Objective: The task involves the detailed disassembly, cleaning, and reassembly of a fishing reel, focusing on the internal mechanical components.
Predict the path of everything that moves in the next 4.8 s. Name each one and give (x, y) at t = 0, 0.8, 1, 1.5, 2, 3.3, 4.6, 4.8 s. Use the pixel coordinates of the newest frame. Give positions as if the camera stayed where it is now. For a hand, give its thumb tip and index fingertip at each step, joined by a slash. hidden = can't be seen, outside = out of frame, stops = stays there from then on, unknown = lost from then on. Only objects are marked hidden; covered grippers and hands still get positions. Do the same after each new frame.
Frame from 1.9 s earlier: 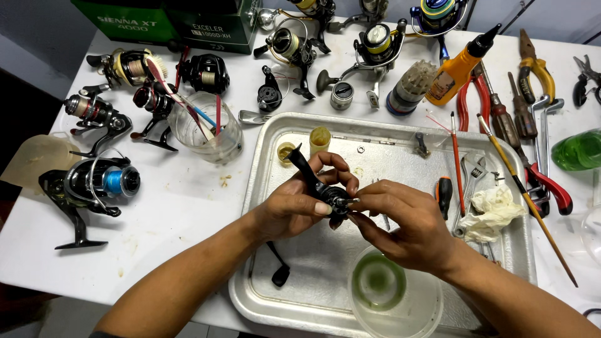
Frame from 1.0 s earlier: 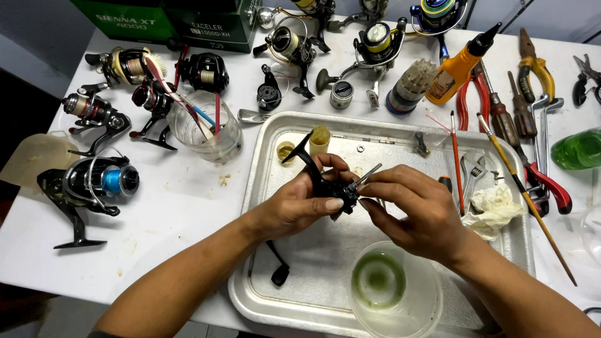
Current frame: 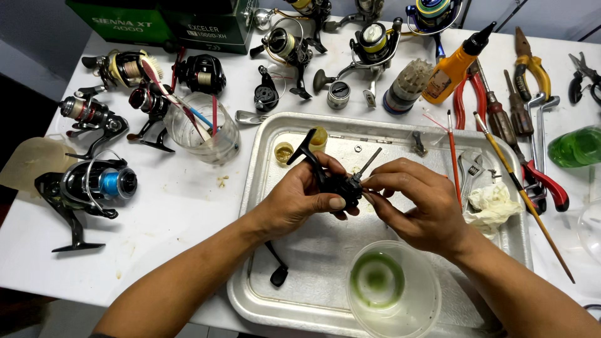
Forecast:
black spinning reel body with metal shaft: (336, 184) (337, 207) (337, 216) (335, 223) (335, 223) (329, 196) (325, 193) (326, 192)
left hand: (343, 202)/(341, 173) (333, 228)/(355, 187) (329, 238)/(360, 194) (324, 251)/(362, 201) (326, 252)/(363, 201) (337, 197)/(348, 176) (338, 193)/(341, 171) (334, 193)/(341, 171)
right hand: (367, 190)/(363, 184) (360, 220)/(361, 211) (359, 238)/(363, 219) (359, 253)/(362, 233) (358, 253)/(362, 229) (357, 219)/(358, 208) (347, 207)/(349, 206) (347, 201)/(349, 200)

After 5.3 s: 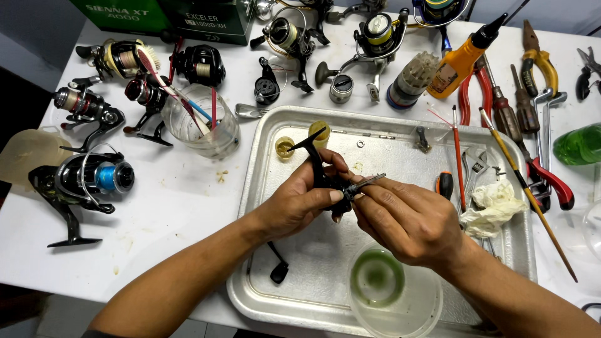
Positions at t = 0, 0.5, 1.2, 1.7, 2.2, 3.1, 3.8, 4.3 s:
black spinning reel body with metal shaft: (330, 190) (330, 189) (328, 188) (328, 189) (328, 188) (320, 197) (316, 199) (316, 200)
left hand: (339, 196)/(344, 167) (340, 198)/(343, 167) (339, 198)/(343, 169) (334, 197)/(344, 168) (342, 197)/(345, 168) (322, 207)/(344, 175) (315, 213)/(340, 183) (313, 215)/(343, 183)
right hand: (350, 199)/(359, 201) (352, 195)/(357, 202) (356, 197)/(355, 202) (363, 197)/(352, 198) (366, 195)/(368, 193) (362, 213)/(358, 208) (361, 221)/(355, 212) (360, 221)/(353, 213)

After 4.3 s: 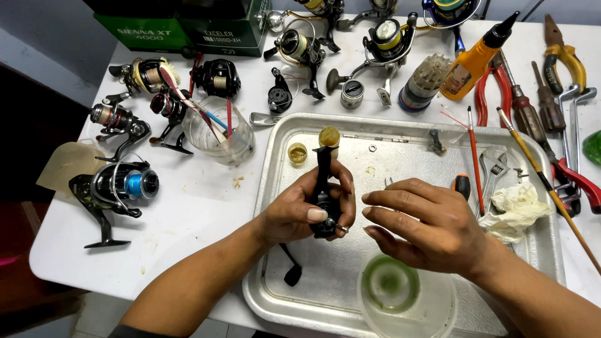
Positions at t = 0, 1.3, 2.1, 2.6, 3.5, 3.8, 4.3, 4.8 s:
black spinning reel body with metal shaft: (323, 204) (342, 196) (341, 195) (337, 191) stops
left hand: (319, 218)/(350, 187) (342, 223)/(347, 178) (351, 213)/(354, 183) (355, 209)/(360, 185) (352, 200)/(360, 183) stops
right hand: (364, 223)/(358, 215) (359, 214)/(359, 193) (367, 216)/(368, 196) (378, 201)/(372, 204) (381, 203)/(376, 203) (378, 204)/(377, 207) stops

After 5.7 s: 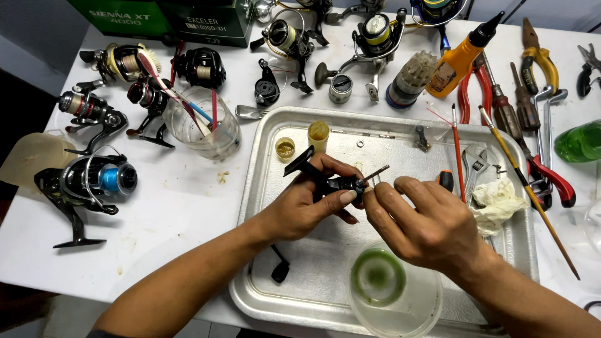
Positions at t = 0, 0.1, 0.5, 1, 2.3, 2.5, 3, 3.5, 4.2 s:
black spinning reel body with metal shaft: (332, 184) (331, 185) (329, 185) (329, 183) (333, 198) (333, 199) stops
left hand: (350, 195)/(352, 176) (351, 196)/(352, 177) (351, 197)/(349, 179) (344, 197)/(345, 178) (342, 215)/(343, 193) (334, 212)/(341, 196) (333, 222)/(343, 195) (327, 206)/(349, 194) (337, 232)/(340, 189)
right hand: (373, 199)/(373, 199) (374, 198)/(373, 199) (362, 202)/(366, 199) (367, 203)/(367, 191) (359, 228)/(363, 211) (353, 234)/(358, 215) (354, 227)/(359, 219) (350, 233)/(359, 219) (347, 234)/(352, 200)

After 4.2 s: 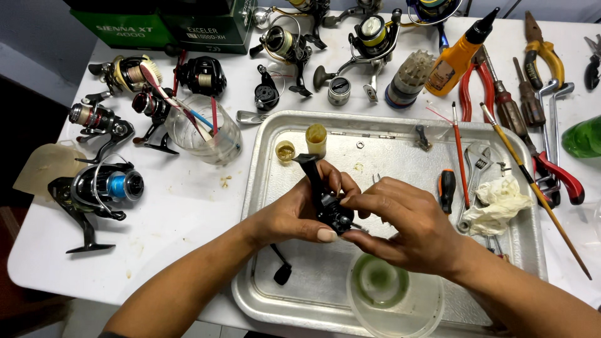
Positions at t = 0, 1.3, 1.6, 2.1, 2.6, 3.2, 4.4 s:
black spinning reel body with metal shaft: (329, 205) (347, 204) (348, 202) (341, 200) (343, 199) (346, 204) (338, 198)
left hand: (330, 234)/(333, 192) (340, 201)/(368, 169) (341, 202)/(370, 171) (333, 192)/(360, 161) (332, 193)/(359, 159) (339, 206)/(363, 169) (332, 200)/(358, 163)
right hand: (342, 236)/(346, 203) (363, 214)/(352, 202) (363, 214)/(351, 205) (352, 224)/(347, 197) (357, 214)/(356, 206) (359, 214)/(351, 207) (344, 218)/(350, 198)

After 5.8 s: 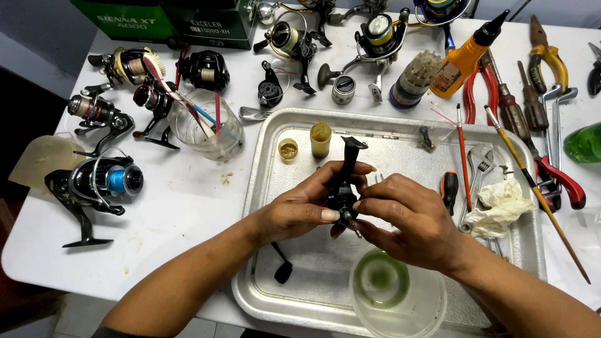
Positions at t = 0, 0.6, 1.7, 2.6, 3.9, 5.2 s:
left hand: (331, 216)/(365, 170) (336, 211)/(366, 168) (336, 213)/(366, 170) (332, 222)/(366, 171) (351, 228)/(350, 179) (355, 230)/(343, 205)

